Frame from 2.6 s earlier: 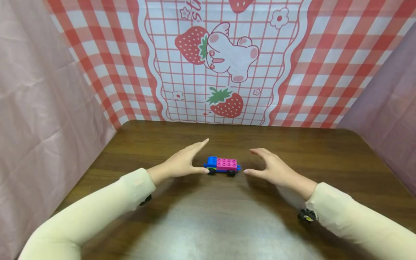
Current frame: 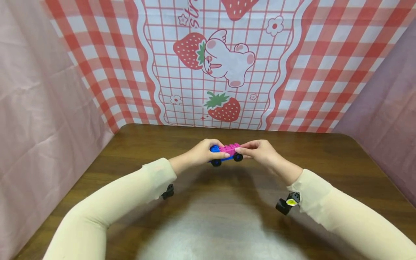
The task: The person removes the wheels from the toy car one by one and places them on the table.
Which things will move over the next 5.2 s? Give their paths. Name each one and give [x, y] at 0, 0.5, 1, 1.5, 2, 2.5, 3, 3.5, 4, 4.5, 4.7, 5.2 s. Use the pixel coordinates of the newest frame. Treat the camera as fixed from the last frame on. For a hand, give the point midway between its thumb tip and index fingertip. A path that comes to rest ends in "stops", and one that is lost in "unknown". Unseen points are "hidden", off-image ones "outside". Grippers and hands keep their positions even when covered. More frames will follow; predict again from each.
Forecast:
blue and pink toy car: [226, 152] [227, 147] [227, 143] [228, 143] [226, 145] [227, 146] [227, 149] [226, 148] [225, 148] [222, 145] [220, 145] [218, 146]
black toy wheel: [238, 157] [239, 147] [237, 142] [238, 141] [237, 144] [236, 146] [237, 149] [236, 149] [238, 146] [238, 139] [239, 139] [244, 136]
black toy wheel: [216, 162] [222, 161] [221, 158] [224, 157] [222, 159] [222, 162] [221, 164] [221, 162] [221, 161] [216, 159] stops
left hand: [230, 153] [234, 149] [232, 144] [234, 143] [233, 145] [232, 148] [233, 150] [232, 149] [233, 149] [228, 146] stops
right hand: [241, 148] [241, 137] [244, 132] [241, 140] [239, 145] [239, 149] [240, 152] [240, 151] [242, 143] [240, 136] [243, 135] [249, 133]

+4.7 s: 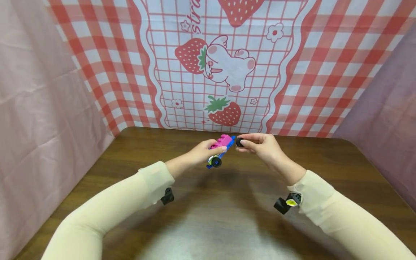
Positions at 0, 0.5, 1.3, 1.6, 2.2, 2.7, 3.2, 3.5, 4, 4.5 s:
blue and pink toy car: [220, 148] [219, 150] [217, 153] [216, 154] [216, 155] [219, 155] [219, 156] [219, 157] [222, 157] [222, 153]
black toy wheel: [240, 142] [246, 140] [248, 139] [247, 141] [249, 148] stops
black toy wheel: [216, 162] [215, 163] [213, 167] [212, 168] [212, 169] [215, 170] [216, 171] [216, 172] [222, 171] [224, 166]
left hand: [227, 148] [226, 149] [224, 153] [223, 154] [223, 154] [225, 156] [225, 156] [226, 156] [226, 157] [227, 152]
right hand: [244, 139] [249, 137] [254, 137] [253, 139] [254, 148] [254, 148] [255, 147] stops

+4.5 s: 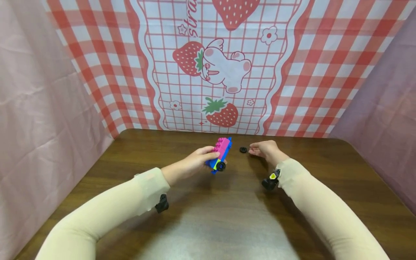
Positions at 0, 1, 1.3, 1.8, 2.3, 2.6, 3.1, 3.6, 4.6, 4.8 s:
right hand: [253, 145] [240, 149] [234, 154] [226, 161] [224, 166] stops

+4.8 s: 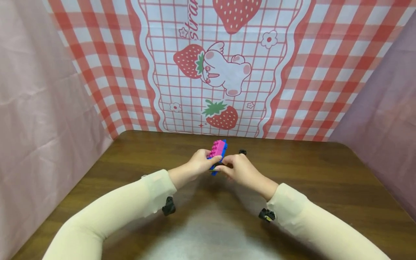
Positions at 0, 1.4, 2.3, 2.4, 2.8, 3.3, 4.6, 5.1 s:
blue and pink toy car: [218, 155] [214, 150] [214, 156] [215, 158] [216, 160] [214, 162] [219, 163] [219, 163]
black toy wheel: [218, 167] [228, 157] [242, 150] [243, 151] [247, 149] [251, 149] [252, 152] [252, 153]
right hand: [223, 171] [234, 156] [247, 149] [248, 148] [252, 146] [256, 146] [257, 150] [263, 147]

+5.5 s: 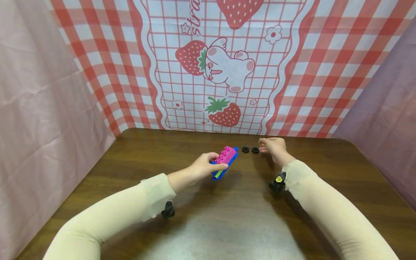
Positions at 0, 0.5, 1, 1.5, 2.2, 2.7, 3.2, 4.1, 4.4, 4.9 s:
blue and pink toy car: [224, 161] [227, 159] [227, 155] [225, 151] [226, 146] [225, 144] [223, 145] [223, 149] [223, 150] [224, 152]
black toy wheel: hidden hidden hidden hidden hidden hidden hidden [225, 136] [228, 138] [233, 143]
left hand: [229, 163] [233, 161] [231, 156] [229, 151] [225, 144] [224, 140] [224, 140] [225, 141] [226, 142] [228, 146]
right hand: [264, 140] [255, 136] [244, 144] [239, 148] [242, 145] [240, 148] [234, 150] [240, 143] stops

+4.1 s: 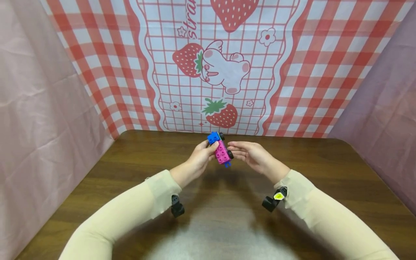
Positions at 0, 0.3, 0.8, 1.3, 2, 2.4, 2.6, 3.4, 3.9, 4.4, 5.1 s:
blue and pink toy car: [220, 149] [220, 150] [220, 152] [218, 153] [215, 155] [215, 156] [215, 157] [217, 157] [216, 155] stops
black toy wheel: [222, 136] [225, 138] [229, 143] [228, 146] [224, 152] [224, 153] [224, 154] [226, 152] [226, 149] [231, 144] [240, 138]
left hand: [222, 141] [223, 143] [225, 146] [225, 149] [224, 154] [224, 158] [223, 158] [223, 160] [225, 155] [224, 152] [224, 151]
right hand: [237, 143] [235, 142] [235, 142] [234, 145] [227, 154] [227, 156] [226, 157] [230, 158] [230, 148] [236, 142] [247, 136]

